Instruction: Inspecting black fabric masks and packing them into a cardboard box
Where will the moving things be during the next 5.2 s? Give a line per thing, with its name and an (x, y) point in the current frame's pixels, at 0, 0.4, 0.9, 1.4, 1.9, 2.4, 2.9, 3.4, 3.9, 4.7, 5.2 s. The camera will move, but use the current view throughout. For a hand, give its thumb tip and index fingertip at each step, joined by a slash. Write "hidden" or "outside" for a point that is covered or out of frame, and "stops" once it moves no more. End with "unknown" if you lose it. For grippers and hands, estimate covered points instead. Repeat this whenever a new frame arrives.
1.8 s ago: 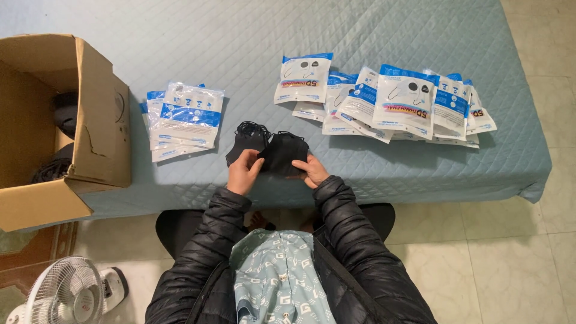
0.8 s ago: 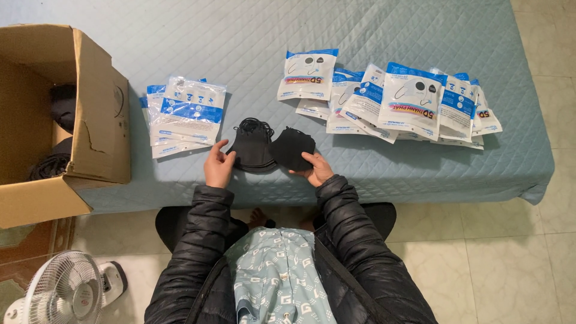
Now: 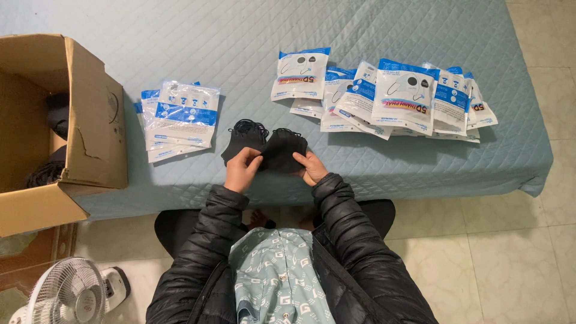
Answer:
left hand: (261, 157)/(259, 154) (227, 145)/(225, 140) (227, 157)/(225, 148) (256, 156)/(251, 140) (262, 159)/(260, 155) (225, 148)/(222, 138) (229, 157)/(225, 147) (261, 155)/(255, 141) (256, 156)/(255, 153) (226, 156)/(218, 144) (266, 161)/(260, 143)
right hand: (293, 153)/(289, 147) (299, 151)/(294, 145) (306, 146)/(298, 144) (295, 151)/(290, 146) (293, 152)/(289, 147) (301, 150)/(297, 146) (296, 152)/(293, 145) (291, 155)/(290, 146) (292, 152)/(290, 147) (302, 145)/(293, 145) (297, 147)/(291, 149)

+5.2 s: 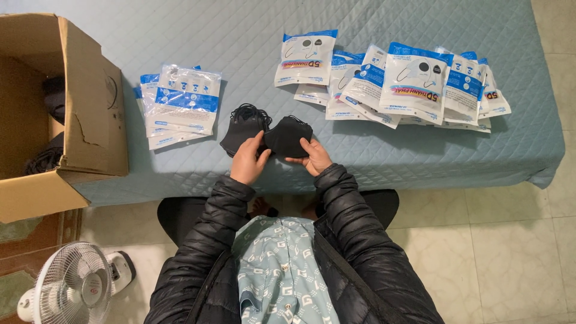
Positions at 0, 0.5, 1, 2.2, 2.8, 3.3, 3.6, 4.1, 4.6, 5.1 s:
left hand: (268, 150)/(262, 132) (261, 146)/(260, 141) (228, 150)/(224, 138) (259, 149)/(262, 141) (218, 140)/(218, 132) (246, 141)/(244, 127) (263, 145)/(257, 128) (256, 143)/(257, 138) (227, 146)/(224, 137) (262, 143)/(254, 124)

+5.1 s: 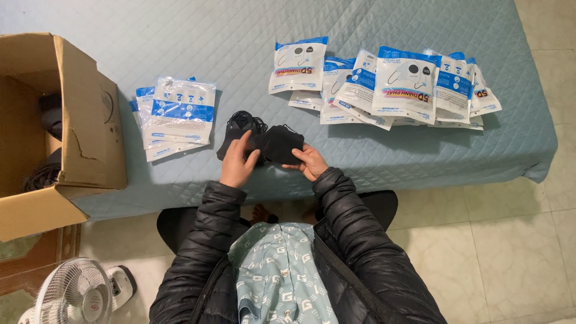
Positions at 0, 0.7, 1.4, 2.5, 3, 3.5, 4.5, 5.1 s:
left hand: (257, 149)/(249, 131) (247, 150)/(247, 145) (223, 158)/(217, 144) (257, 150)/(254, 149) (222, 147)/(216, 141) (242, 147)/(239, 134) (220, 137)/(215, 133) (238, 147)/(234, 137)

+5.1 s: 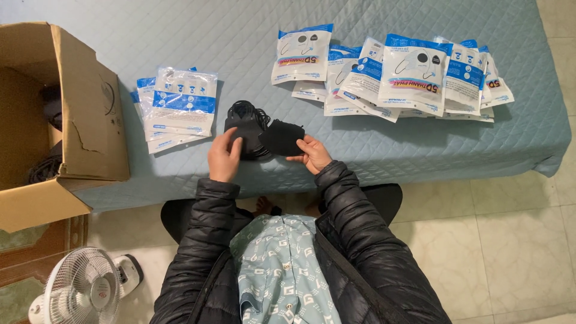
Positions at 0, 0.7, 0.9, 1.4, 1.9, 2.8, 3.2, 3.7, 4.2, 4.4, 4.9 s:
stack of black fabric masks: (247, 131) (247, 131) (247, 131) (247, 131) (236, 150) (188, 182) (118, 232) (83, 222) (113, 214) (162, 202) (196, 201)
handful of black fabric masks: (282, 139) (279, 139) (279, 139) (272, 124) hidden hidden hidden hidden hidden hidden hidden
white and blue plastic pouch: (184, 102) (184, 102) (184, 102) (184, 102) (184, 102) (184, 102) (184, 102) (182, 100) (214, 129) (234, 147) (260, 142)
left hand: (240, 139)/(236, 128) (261, 145)/(258, 140) (254, 141)/(253, 138) (227, 143)/(224, 139) (249, 142)/(238, 140) (229, 150)/(217, 139) (235, 193)/(226, 155) (200, 197)/(191, 182) (212, 195)/(202, 178) (230, 187)/(221, 165) (250, 181)/(241, 155)
right hand: (296, 139)/(293, 136) (293, 139)/(288, 134) (294, 140)/(289, 135) (287, 124)/(287, 118) (261, 146)/(274, 128) (254, 151)/(257, 148) (228, 181)/(229, 170) (191, 130)/(200, 122) (226, 151)/(234, 151) (239, 168)/(245, 170) (257, 162)/(262, 166)

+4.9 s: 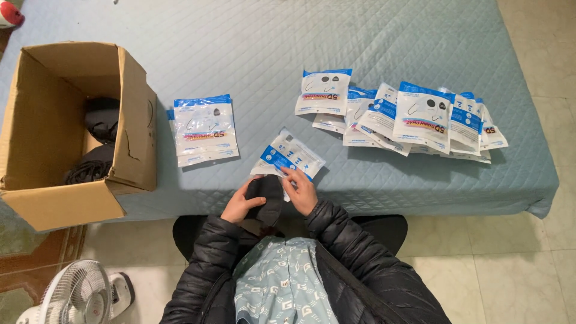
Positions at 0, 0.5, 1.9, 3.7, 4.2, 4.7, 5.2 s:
white and blue plastic pouch: (288, 162) (289, 165) (281, 162) (352, 90) stops
left hand: (273, 198)/(264, 174) (273, 183)/(259, 175) (272, 203)/(270, 188) (67, 222)/(60, 207) (40, 155)/(41, 136) (135, 166)/(129, 148) (134, 176)/(135, 155)
right hand: (282, 181)/(286, 185) (273, 192)/(276, 194) (291, 172)/(290, 173) unknown

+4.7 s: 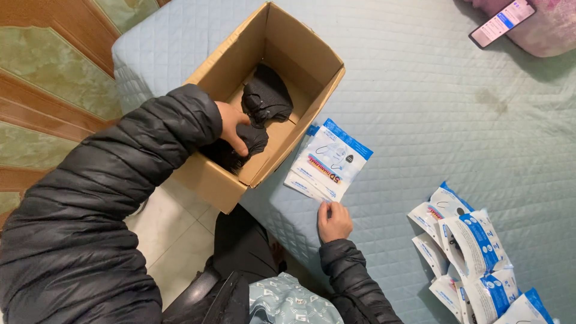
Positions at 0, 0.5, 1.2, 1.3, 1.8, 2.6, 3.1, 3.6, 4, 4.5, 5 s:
thick bundle of black masks: (266, 95) (266, 95) (266, 95) (266, 95) (274, 82) (283, 71) (314, 269) (356, 300) outside (393, 305) (391, 291)
left hand: (247, 153)/(249, 124) (236, 155)/(247, 129) (228, 142)/(237, 128) (233, 140)/(240, 124) (284, 104)/(290, 93) (282, 68)/(293, 55) (295, 223)/(322, 182) (340, 297)/(360, 261) (370, 293)/(384, 293) (362, 296)/(380, 301) (371, 280)/(377, 258)
right hand: (324, 203)/(327, 213) (325, 201)/(328, 212) (325, 202)/(327, 212) (325, 201)/(328, 212) (326, 202)/(328, 212) (325, 201)/(328, 212) (332, 212)/(333, 208) (344, 276)/(353, 258) (389, 295)/(377, 287) (412, 292)/(388, 269) (398, 276)/(388, 259)

